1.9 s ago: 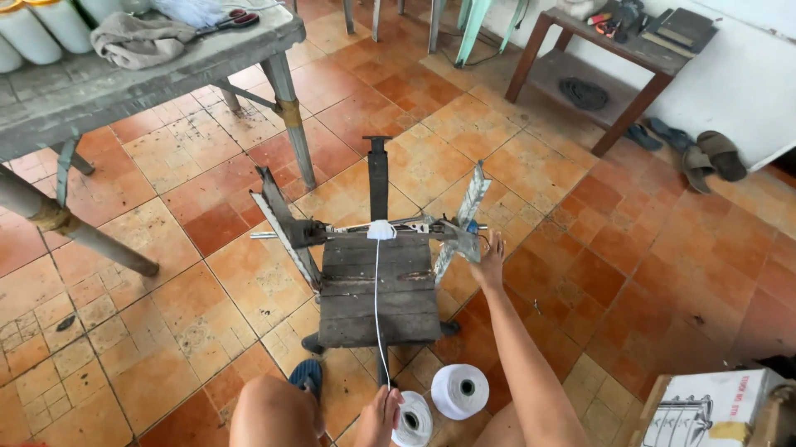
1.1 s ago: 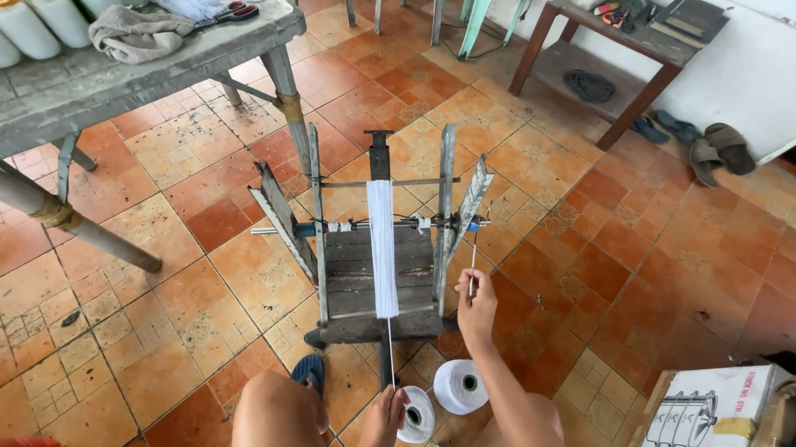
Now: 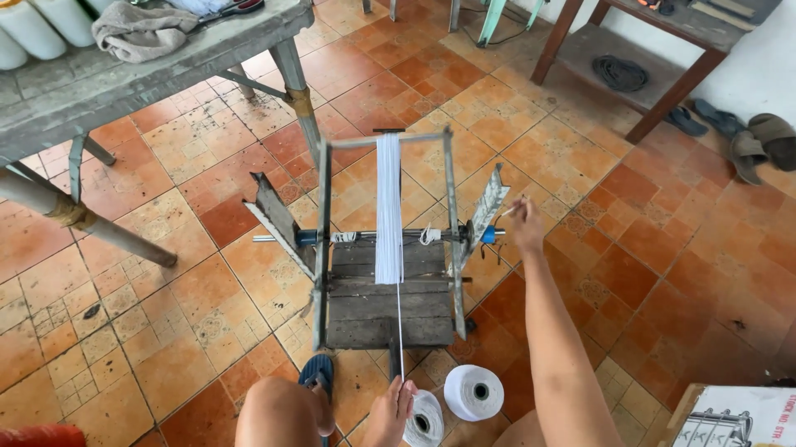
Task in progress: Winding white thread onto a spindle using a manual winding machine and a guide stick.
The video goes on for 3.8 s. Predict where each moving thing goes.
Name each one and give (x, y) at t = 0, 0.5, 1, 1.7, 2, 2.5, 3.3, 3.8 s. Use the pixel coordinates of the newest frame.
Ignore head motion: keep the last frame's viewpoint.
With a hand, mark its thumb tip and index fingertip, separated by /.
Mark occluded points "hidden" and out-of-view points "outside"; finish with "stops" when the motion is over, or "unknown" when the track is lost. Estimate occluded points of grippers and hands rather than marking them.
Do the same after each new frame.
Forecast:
thin pale crank stick: (511, 210) (510, 267) (521, 186) (488, 264) (512, 259) (508, 160) (504, 272) (529, 199)
metal winding reel with white skein: (389, 211) (388, 267) (391, 248) (392, 256) (387, 268) (391, 208) (391, 267) (391, 257)
white thread strand: (400, 332) (407, 369) (410, 325) (397, 357) (402, 369) (401, 320) (390, 367) (398, 342)
left hand: (407, 380)/(414, 398) (415, 391)/(420, 407) (409, 384)/(412, 402) (403, 383)/(408, 401) (410, 392)/(416, 406) (408, 380)/(411, 400) (389, 387)/(391, 380) (408, 392)/(415, 388)
right hand: (514, 205)/(511, 208) (522, 281)/(526, 291) (518, 175)/(516, 188) (481, 288)/(486, 302) (525, 266)/(527, 264) (511, 172)/(514, 155) (511, 296)/(514, 303) (536, 180)/(527, 192)

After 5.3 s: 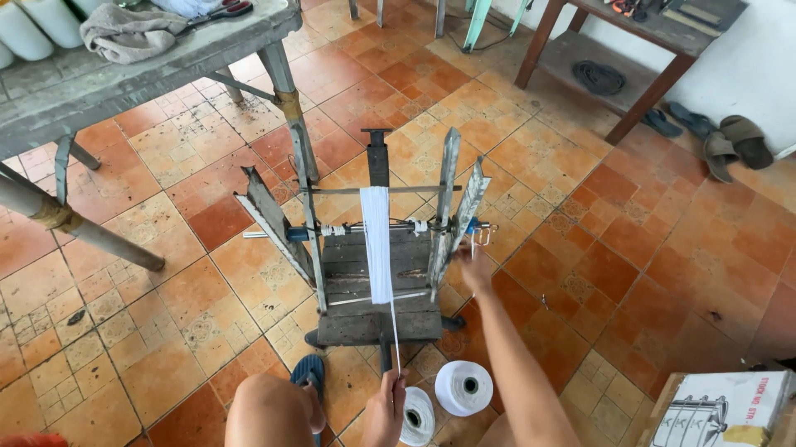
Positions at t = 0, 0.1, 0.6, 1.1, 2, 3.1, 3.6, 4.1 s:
thin pale crank stick: (473, 246) (468, 260) (476, 273) (500, 206) (505, 237) (524, 192) (500, 262) (476, 278)
metal winding reel with white skein: (377, 245) (376, 247) (379, 258) (382, 259) (379, 230) (383, 219) (386, 206) (386, 239)
white thread strand: (396, 338) (396, 342) (402, 355) (398, 349) (397, 311) (400, 306) (403, 303) (396, 326)
left hand: (401, 383)/(405, 374) (405, 386)/(406, 378) (409, 395)/(409, 385) (400, 386)/(402, 378) (407, 387)/(411, 380) (400, 389)/(406, 386) (416, 396)/(418, 400) (408, 406)/(409, 409)
right hand: (451, 252)/(452, 250) (457, 273)/(480, 256) (497, 284)/(482, 270) (516, 229)/(515, 220) (508, 246)/(517, 235) (536, 175)/(531, 178) (506, 276)/(509, 277) (472, 296)/(469, 314)

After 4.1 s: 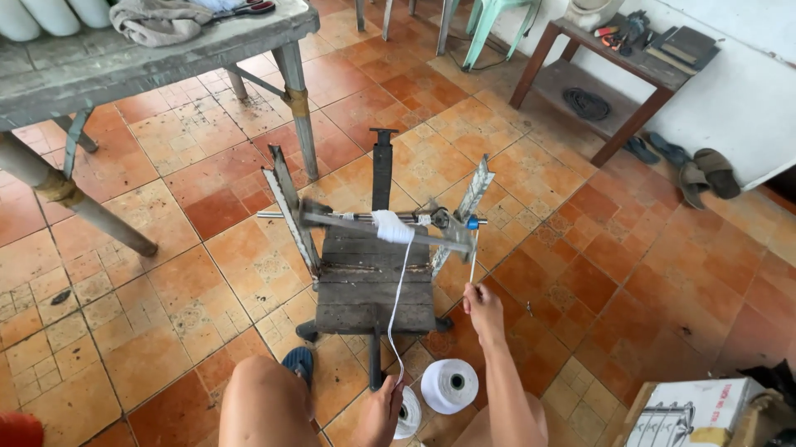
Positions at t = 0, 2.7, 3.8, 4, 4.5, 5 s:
thin pale crank stick: (473, 268) hidden (484, 257) (497, 235) (474, 252) (456, 265)
metal winding reel with white skein: (392, 227) (376, 235) (387, 240) (391, 185) (386, 229) (377, 233)
white thread strand: (394, 310) hidden (383, 325) (384, 309) (388, 314) (401, 322)
right hand: (468, 285)/(465, 301) (467, 215)/(456, 210) (480, 267)/(485, 281) (505, 254)/(505, 252) (485, 171)/(471, 168) (472, 240)/(453, 247)

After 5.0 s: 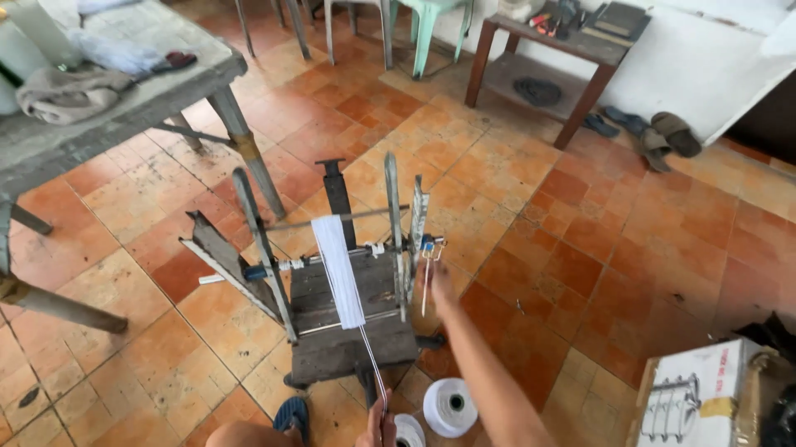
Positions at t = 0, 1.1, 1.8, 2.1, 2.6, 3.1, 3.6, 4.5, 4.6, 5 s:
thin pale crank stick: (425, 288) (475, 200) (434, 283) (434, 271) (427, 267) (447, 187) (476, 233) (440, 267) (438, 281) (441, 250)
metal winding reel with white skein: (338, 271) (335, 226) (340, 278) (334, 278) (333, 267) (330, 255) (338, 228) (344, 267) (347, 278) (336, 286)
white thread strand: (374, 363) (345, 340) (359, 377) (359, 378) (372, 370) (359, 345) (345, 334) (350, 354) (348, 370) (358, 379)
left hand: (389, 416)/(390, 393) (353, 408)/(354, 375) (370, 423)/(375, 396) (369, 415)/(376, 392) (390, 412)/(395, 395) (362, 385)/(371, 361) (355, 390)/(360, 369) (363, 402)/(368, 383) (357, 402)/(364, 384) (369, 412)/(378, 395)
right hand: (436, 259)/(418, 270) (470, 196)/(462, 197) (434, 301)/(436, 319) (439, 289)/(444, 307) (425, 295)/(436, 307) (463, 152)/(462, 171) (497, 227)/(487, 234) (441, 286)/(442, 297) (434, 304)/(437, 314) (445, 249)/(464, 269)

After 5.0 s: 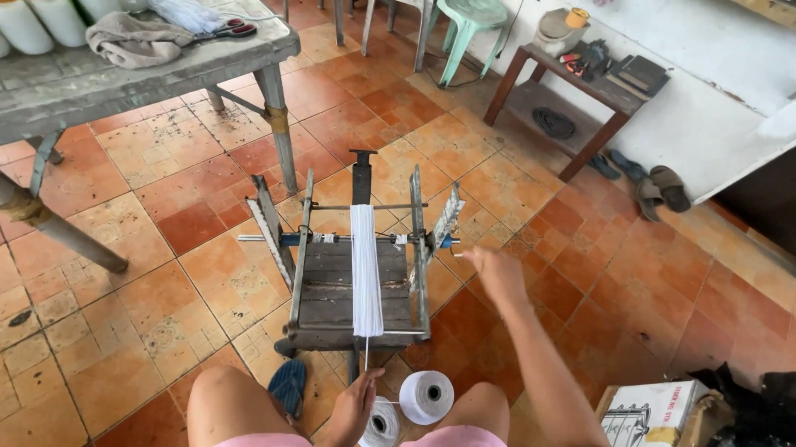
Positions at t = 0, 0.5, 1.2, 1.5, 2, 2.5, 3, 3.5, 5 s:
thin pale crank stick: (463, 255) (483, 217) (458, 280) (474, 231) (486, 249) (485, 238) (461, 274) (446, 274) (443, 271)
metal winding reel with white skein: (364, 269) (365, 215) (363, 266) (367, 264) (360, 215) (361, 221) (361, 241) (367, 261) (358, 248)
white thread strand: (367, 354) (363, 313) (369, 351) (372, 342) (364, 322) (373, 324) (379, 310) (381, 347) (362, 324)
left hand: (374, 384)/(382, 371) (367, 373)/(377, 360) (374, 379)/(384, 364) (377, 377)/(385, 362) (370, 379)/(377, 365) (381, 382)/(388, 368) (387, 377)/(395, 361) (387, 384)/(400, 367) (373, 379)/(379, 367)
right hand: (466, 254)/(480, 274) (487, 210)/(485, 211) (464, 296)/(464, 309) (490, 217)/(493, 225) (507, 252)/(503, 266) (506, 242)/(501, 250) (469, 285)/(469, 292) (442, 290)/(436, 308) (438, 236)/(446, 246)

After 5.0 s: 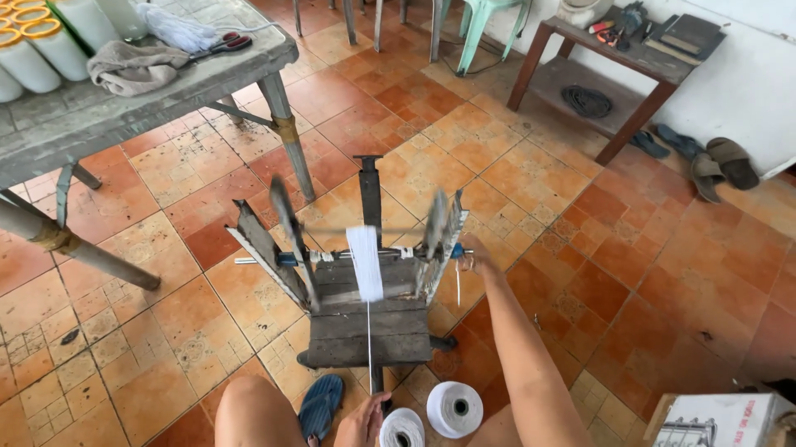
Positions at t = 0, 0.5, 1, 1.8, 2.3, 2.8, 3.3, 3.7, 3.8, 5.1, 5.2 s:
thin pale crank stick: (458, 283) (488, 279) (494, 186) (461, 283) (473, 272) (468, 192) (460, 268) (466, 269) (466, 264) (486, 217) (476, 233)
metal winding reel with white skein: (366, 263) (367, 289) (367, 262) (365, 285) (368, 287) (367, 226) (366, 255) (366, 250) (364, 253) (370, 224) (368, 233)
white thread strand: (369, 348) (375, 388) (374, 338) (378, 383) (381, 378) (375, 344) (373, 331) (374, 337) (372, 335) (378, 314) (374, 331)
left hand: (382, 409)/(389, 395) (396, 428)/(405, 414) (383, 418)/(391, 402) (387, 421)/(397, 410) (388, 416)/(399, 405) (384, 414)/(393, 396) (385, 418)/(394, 405) (387, 420)/(396, 410) (384, 423)/(393, 412) (386, 371)/(380, 341) (382, 363)/(361, 330)
right hand: (450, 245)/(461, 255) (466, 269)/(509, 239) (491, 171)/(526, 158) (456, 305)/(445, 308) (469, 263)/(468, 280) (474, 211)/(473, 227) (456, 277)/(458, 283) (472, 255)/(471, 271) (449, 261)/(469, 243) (485, 219)/(479, 209) (485, 230)/(473, 228)

